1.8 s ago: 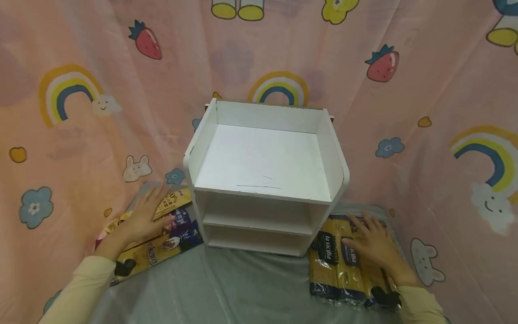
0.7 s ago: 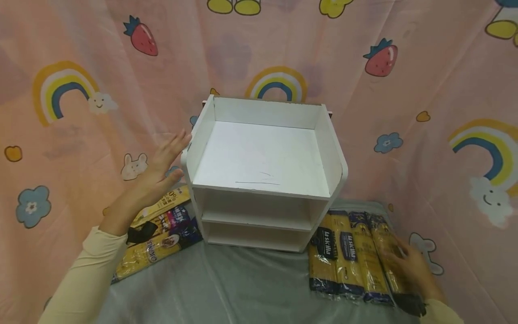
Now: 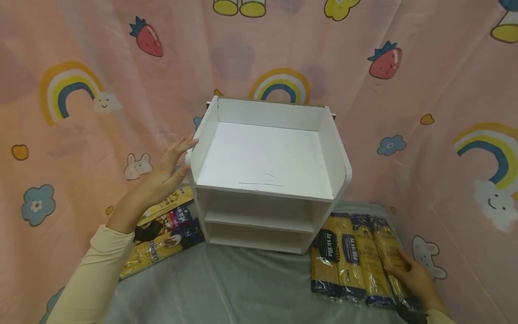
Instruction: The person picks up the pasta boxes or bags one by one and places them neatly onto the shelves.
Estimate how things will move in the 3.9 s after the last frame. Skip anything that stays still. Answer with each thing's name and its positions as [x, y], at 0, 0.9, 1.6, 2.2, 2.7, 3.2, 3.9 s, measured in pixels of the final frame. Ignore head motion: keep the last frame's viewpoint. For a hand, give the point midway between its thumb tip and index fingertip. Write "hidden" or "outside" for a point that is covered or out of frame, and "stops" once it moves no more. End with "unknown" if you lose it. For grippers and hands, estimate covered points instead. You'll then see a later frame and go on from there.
yellow spaghetti bag with blue patterned ends: [393, 258] [393, 254] [387, 231] [386, 206] [382, 177] [383, 150] [335, 123]
right hand: [398, 253] [401, 251] [396, 226] [396, 199] [394, 170] [392, 140] [343, 109]

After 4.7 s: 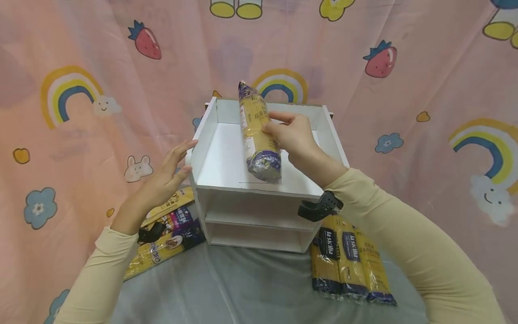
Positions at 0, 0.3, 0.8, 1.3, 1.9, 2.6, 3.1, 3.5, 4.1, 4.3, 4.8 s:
yellow spaghetti bag with blue patterned ends: [258, 131] [242, 143] [229, 152] [218, 154] stops
right hand: [273, 121] [257, 132] [243, 141] [231, 143] [228, 144] [237, 135] [261, 114] [303, 101] [381, 118] [385, 139] [383, 188]

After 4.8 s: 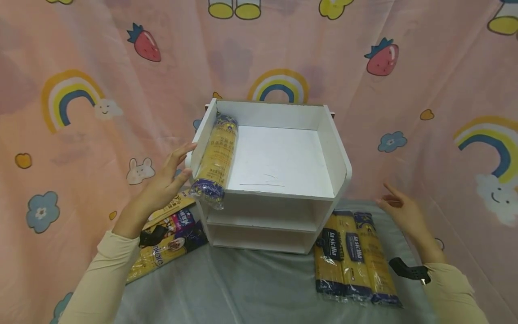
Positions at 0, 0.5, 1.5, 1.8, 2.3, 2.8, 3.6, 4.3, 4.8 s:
yellow spaghetti bag with blue patterned ends: [374, 257] [374, 257] [376, 257] [376, 257] [377, 258] [379, 254] [386, 243] [399, 226] [404, 210]
right hand: [386, 188] [385, 224] [379, 245] [378, 245] [378, 244] [382, 243] [392, 229] [400, 207] [401, 187]

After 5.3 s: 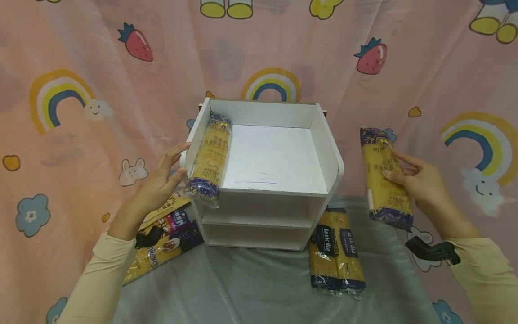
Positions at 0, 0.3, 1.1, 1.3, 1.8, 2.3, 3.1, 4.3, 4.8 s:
yellow spaghetti bag with blue patterned ends: [385, 178] [384, 165] [352, 137] [338, 133] [296, 137] [261, 150] [244, 160] [240, 162] [241, 164]
right hand: [391, 160] [390, 146] [358, 114] [344, 111] [306, 115] [273, 131] [256, 143] [254, 148] [260, 128]

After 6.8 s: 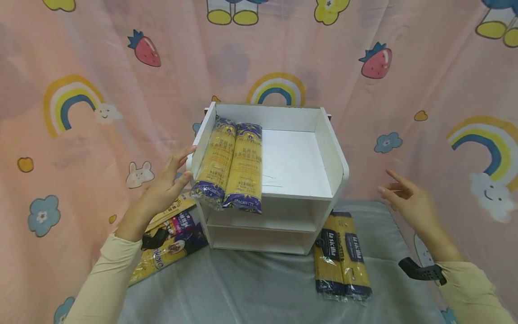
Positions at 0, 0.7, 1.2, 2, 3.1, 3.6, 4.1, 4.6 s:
La Sicilia spaghetti bag with blue label: [351, 256] [351, 256] [352, 256] [352, 256] [353, 254] [357, 249] [369, 226] [382, 198]
right hand: [390, 178] [370, 224] [364, 242] [355, 248] [358, 248] [365, 241] [377, 219] [392, 188]

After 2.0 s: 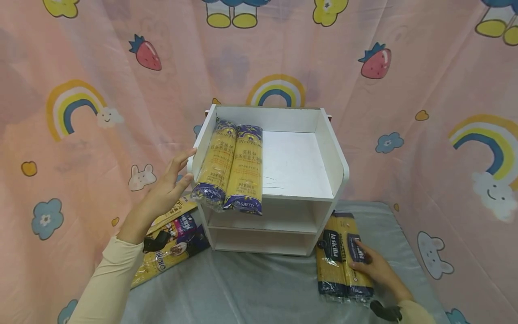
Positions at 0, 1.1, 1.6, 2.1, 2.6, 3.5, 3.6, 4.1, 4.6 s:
La Sicilia spaghetti bag with blue label: [354, 257] [355, 255] [358, 250] [369, 227] [381, 198] [378, 157] [375, 153] [342, 140] [311, 147]
right hand: [358, 249] [361, 249] [367, 242] [379, 219] [393, 188] [389, 146] [387, 142] [356, 127] [324, 131]

